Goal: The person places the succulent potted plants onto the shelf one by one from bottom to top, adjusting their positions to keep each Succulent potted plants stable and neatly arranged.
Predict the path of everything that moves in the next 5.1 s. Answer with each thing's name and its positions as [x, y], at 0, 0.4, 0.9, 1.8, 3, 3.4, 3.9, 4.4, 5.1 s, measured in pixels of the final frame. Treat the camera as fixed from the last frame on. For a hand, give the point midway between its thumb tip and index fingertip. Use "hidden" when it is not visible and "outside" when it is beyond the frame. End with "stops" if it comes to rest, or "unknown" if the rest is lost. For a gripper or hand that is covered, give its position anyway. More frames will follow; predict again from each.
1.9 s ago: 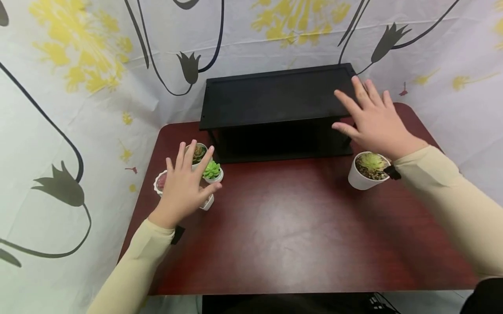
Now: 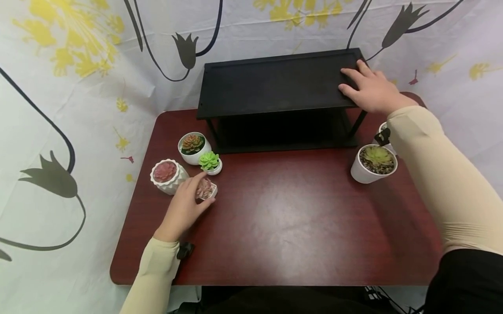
small reddish succulent in heart-shaped white pot: [207, 189] [214, 187] [226, 184] [237, 165] [260, 129] stops
left hand: [215, 186] [224, 184] [235, 182] [247, 162] [268, 124] [268, 126] [269, 125] [265, 144] [224, 157]

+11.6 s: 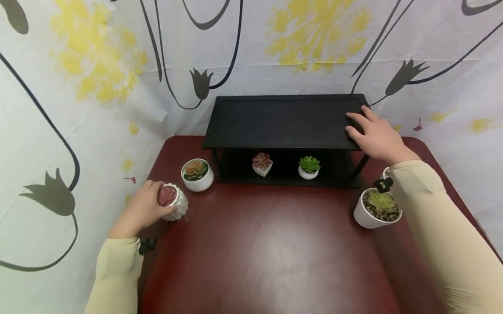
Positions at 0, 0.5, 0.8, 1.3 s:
pink succulent in ribbed white pot: [172, 201] [170, 201] [167, 192] [188, 142]
left hand: [175, 197] [172, 196] [171, 187] [195, 136]

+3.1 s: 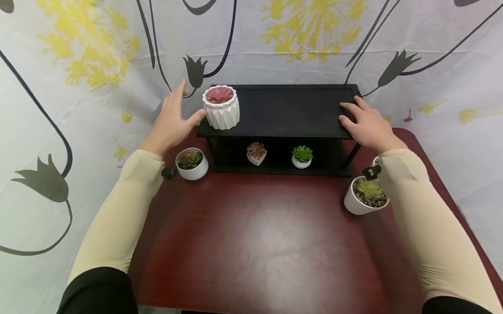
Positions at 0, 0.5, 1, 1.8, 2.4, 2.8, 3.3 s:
orange-green succulent in rounded white pot: [192, 163] [192, 163] [197, 161] [198, 167] [204, 180] [224, 156] [269, 99]
left hand: [199, 93] [197, 149] [202, 155] [204, 164] [211, 176] [231, 154] [277, 94]

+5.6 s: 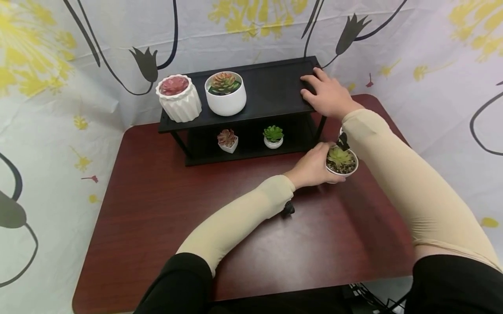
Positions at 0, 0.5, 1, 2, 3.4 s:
yellow-green succulent in large tapered white pot: [340, 163] [331, 170] [309, 174] [284, 76] [275, 83]
left hand: [345, 162] [336, 169] [315, 173] [287, 60] [261, 64]

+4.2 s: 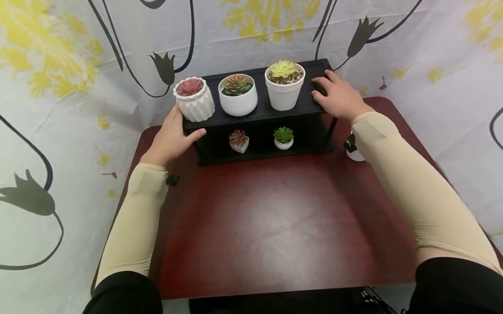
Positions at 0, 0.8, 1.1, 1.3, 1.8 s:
green succulent in medium tapered white pot: [354, 150] [354, 150] [358, 141] [361, 139] hidden
right hand: [317, 83] [363, 113] [360, 135] [365, 131] unknown

